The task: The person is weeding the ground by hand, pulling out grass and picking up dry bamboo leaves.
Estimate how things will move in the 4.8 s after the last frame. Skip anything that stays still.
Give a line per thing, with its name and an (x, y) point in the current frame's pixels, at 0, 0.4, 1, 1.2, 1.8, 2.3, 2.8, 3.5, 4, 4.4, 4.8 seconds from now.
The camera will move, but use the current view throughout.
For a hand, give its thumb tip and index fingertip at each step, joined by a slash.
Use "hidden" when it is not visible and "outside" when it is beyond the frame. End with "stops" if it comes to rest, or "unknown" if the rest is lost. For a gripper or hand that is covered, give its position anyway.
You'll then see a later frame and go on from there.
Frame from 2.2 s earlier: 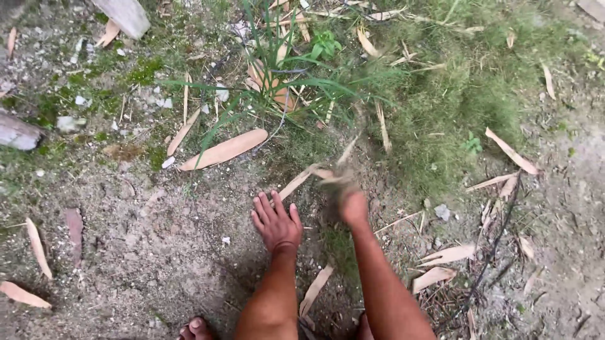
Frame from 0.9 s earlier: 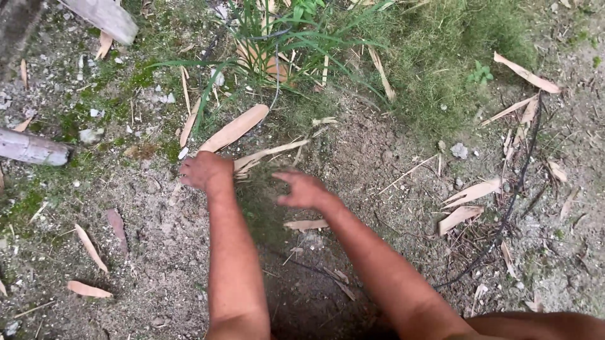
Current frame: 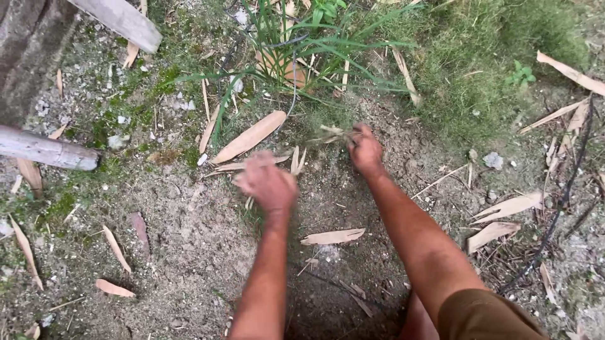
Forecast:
tuft of fine grass with soil: (314, 118) (314, 118) (314, 118) (314, 118) (309, 105) (315, 92) (347, 97) (362, 147) (361, 140) (362, 145) (265, 194)
small torn bamboo leaf scrap: (333, 133) (333, 129) (350, 119) (347, 121) hidden hidden hidden hidden hidden hidden hidden
left hand: (281, 173)/(264, 151) (325, 193)/(305, 173) (323, 189)/(306, 169) (322, 189)/(305, 170) (322, 190)/(305, 171) (320, 188)/(303, 169) (321, 188)/(303, 169) (322, 191)/(305, 171) (322, 189)/(306, 170) (322, 190)/(305, 171) (319, 198)/(310, 179)
right hand: (346, 141)/(346, 127) (344, 140)/(349, 127) (348, 126)/(346, 126) (345, 129)/(348, 121) (310, 108)/(307, 103) (313, 90)/(314, 101) (349, 98)/(344, 108) (343, 154)/(358, 147) (379, 138)/(374, 134) (352, 149)/(356, 140) (282, 209)/(271, 166)

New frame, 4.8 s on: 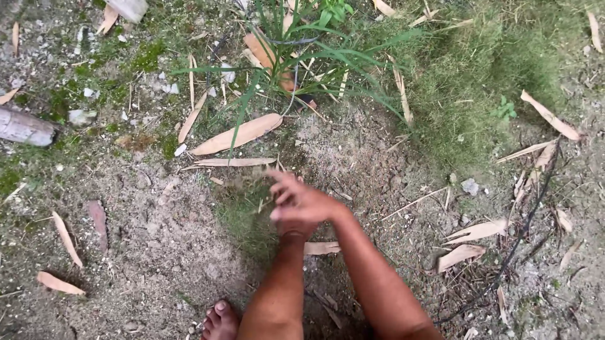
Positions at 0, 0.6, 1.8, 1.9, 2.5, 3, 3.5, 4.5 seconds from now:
left hand: (311, 205)/(303, 184) (315, 198)/(300, 177) (311, 197)/(296, 175) (311, 197)/(295, 176) (309, 193)/(295, 174) (302, 181)/(291, 152) (252, 216)/(235, 214) (270, 157)/(260, 144)
right hand: (277, 216)/(269, 170) (344, 144)/(346, 138) (358, 127)/(364, 129) (365, 133)/(368, 133) (337, 178)/(335, 175) (352, 166)/(353, 152) (301, 189)/(303, 186) (308, 207)/(325, 183)

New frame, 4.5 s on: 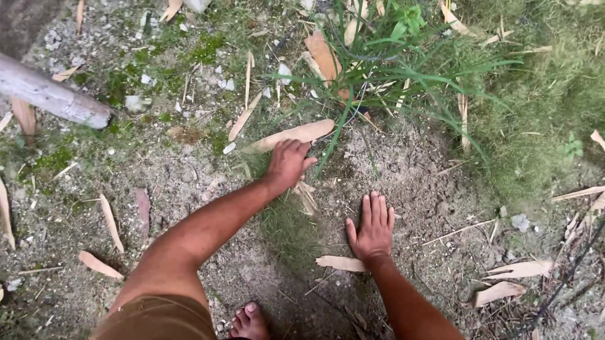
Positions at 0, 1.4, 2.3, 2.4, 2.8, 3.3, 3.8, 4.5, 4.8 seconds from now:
clump of long-bladed green grass: (350, 71) (350, 71) (350, 71) (350, 71) (350, 71) (350, 71) (335, 41) (296, 19) (298, 20)
large broad dry bamboo leaf: (291, 136) (291, 136) (291, 136) (291, 136) (291, 136) (276, 123) (291, 103) (320, 144) (320, 144)
left hand: (316, 162)/(307, 148) (334, 175)/(324, 149) (328, 159)/(319, 149) (333, 147)/(323, 129) (329, 145)/(326, 145) (330, 113)/(316, 94) (310, 72)/(328, 67) (311, 60)/(314, 72) (311, 59)/(313, 75)

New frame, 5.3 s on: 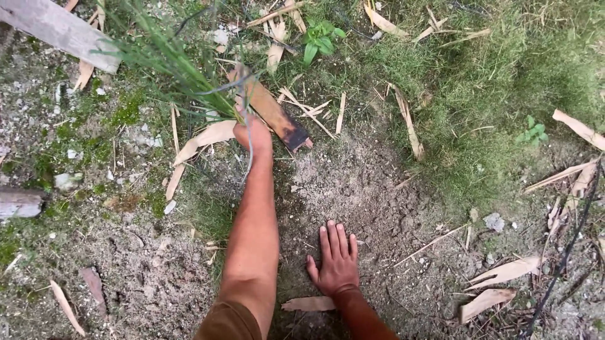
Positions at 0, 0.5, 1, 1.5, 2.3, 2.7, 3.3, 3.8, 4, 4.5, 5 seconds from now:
clump of long-bladed green grass: (203, 83) (190, 110) (351, 181) (352, 336) outside (341, 318) outside outside outside outside outside
left hand: (242, 106)/(258, 125) (231, 131)/(252, 149) (317, 211)/(318, 195) (296, 278)/(304, 268) (258, 308)/(261, 272) (255, 305)/(270, 270) (253, 305)/(260, 247) (228, 252)/(229, 243) (188, 268)/(188, 243) (178, 263)/(152, 215) (184, 208)/(177, 190)
right hand: (310, 256)/(326, 226) (314, 262)/(328, 230) (318, 262)/(331, 231) (329, 232)/(310, 246) (336, 234)/(342, 228) (350, 232)/(358, 228) (261, 314)/(294, 263) (208, 297)/(217, 260) (172, 324)/(175, 287) (274, 218)/(276, 211) (299, 209)/(297, 212)

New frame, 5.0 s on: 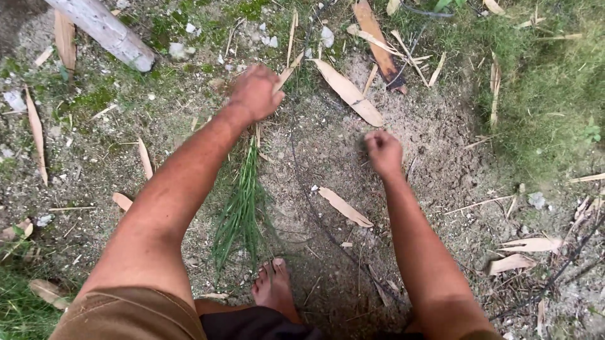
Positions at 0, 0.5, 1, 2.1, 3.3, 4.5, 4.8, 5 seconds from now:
thin black cable: (340, 246) (340, 246) (340, 246) (340, 246) (340, 246) (308, 176) (327, 175) (353, 193)
left hand: (283, 98)/(279, 82) (296, 177)/(305, 158) (296, 167)/(304, 148) (286, 140)/(289, 127) (279, 126)/(282, 116) (309, 128)/(309, 120) (324, 122)/(341, 108) (323, 108)/(347, 91)
right hand: (370, 136)/(367, 140) (312, 189)/(323, 163) (338, 154)/(336, 152) (316, 180)/(325, 173) (319, 191)/(323, 170) (306, 186)/(316, 167) (323, 189)/(332, 170) (350, 180)/(356, 171)

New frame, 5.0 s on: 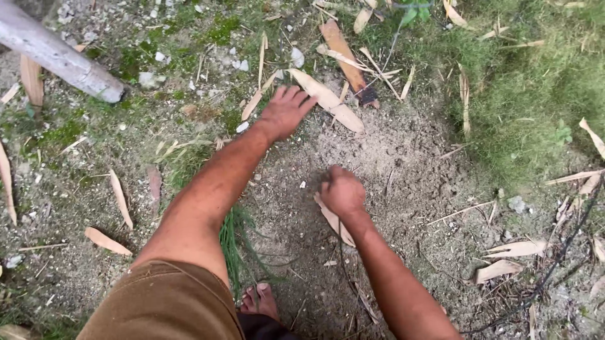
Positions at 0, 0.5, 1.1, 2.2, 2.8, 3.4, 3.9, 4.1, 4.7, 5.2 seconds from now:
thin black cable: (333, 194) (453, 192) (463, 175) stops
slender pointed dry bamboo leaf: (258, 96) (258, 96) (258, 96) hidden (265, 83) (261, 87) (262, 93) (257, 100) (263, 86) (268, 78)
left hand: (294, 113)/(316, 95) (299, 119)/(302, 83) (282, 126)/(249, 90) (301, 103)/(274, 85) (269, 115)/(269, 113) (269, 135)/(259, 125) (270, 126)/(272, 124) (252, 146)/(248, 149) (249, 114)/(255, 112) (275, 116)/(269, 112)
right hand: (327, 182)/(332, 172) (469, 183)/(469, 185) (356, 175)/(377, 149) (323, 171)/(339, 147) (323, 169)/(340, 146) (324, 172)/(339, 148) stops

